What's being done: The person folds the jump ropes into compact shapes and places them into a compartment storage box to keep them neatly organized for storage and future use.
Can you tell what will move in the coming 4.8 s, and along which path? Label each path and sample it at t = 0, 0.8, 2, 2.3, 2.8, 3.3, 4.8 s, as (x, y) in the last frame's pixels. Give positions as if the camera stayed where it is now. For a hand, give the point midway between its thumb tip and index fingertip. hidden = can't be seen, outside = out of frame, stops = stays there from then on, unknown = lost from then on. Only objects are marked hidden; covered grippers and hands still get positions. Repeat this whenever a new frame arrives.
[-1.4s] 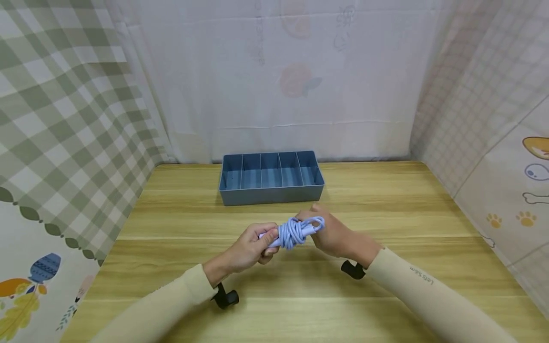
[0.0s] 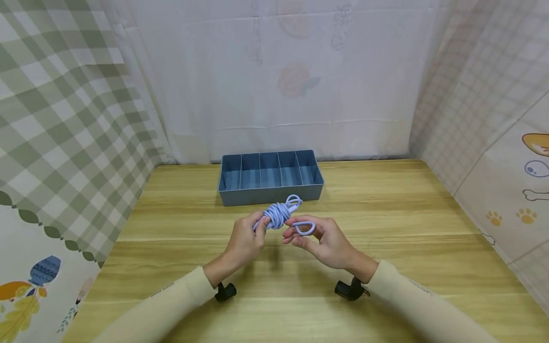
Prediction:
light blue jump rope: (278, 214) (277, 208) (279, 216) (281, 218) (282, 218) (286, 227) (276, 204)
left hand: (272, 225) (271, 220) (272, 231) (274, 232) (274, 232) (280, 238) (270, 219)
right hand: (295, 234) (298, 226) (301, 215) (301, 213) (302, 206) (305, 207) (288, 219)

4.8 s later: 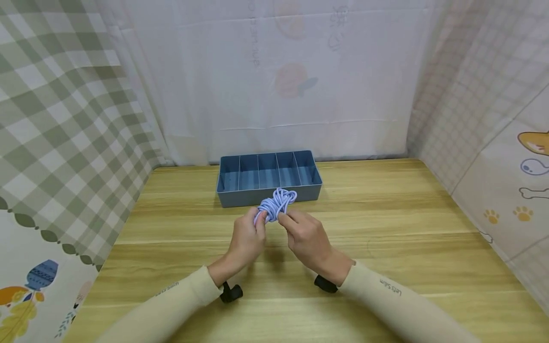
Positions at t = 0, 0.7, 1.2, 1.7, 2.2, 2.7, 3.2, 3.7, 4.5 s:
light blue jump rope: (274, 205) (274, 206) (276, 207) (275, 211) (272, 208) (269, 208) (265, 205) (261, 202) (260, 203)
right hand: (287, 219) (285, 225) (281, 225) (290, 211) (301, 209) (309, 204) (319, 193) (324, 185) (320, 180)

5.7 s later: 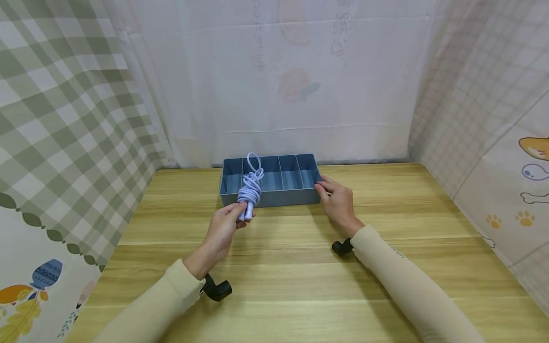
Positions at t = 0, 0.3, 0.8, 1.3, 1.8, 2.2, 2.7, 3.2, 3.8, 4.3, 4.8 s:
light blue jump rope: (250, 190) (247, 183) (244, 173) (244, 169) (245, 168) (247, 170) (247, 171) (251, 172) (253, 177) (254, 181) (253, 182)
left hand: (252, 206) (250, 200) (247, 188) (248, 181) (248, 180) (250, 180) (250, 179) (253, 183) (251, 184) (257, 184) unknown

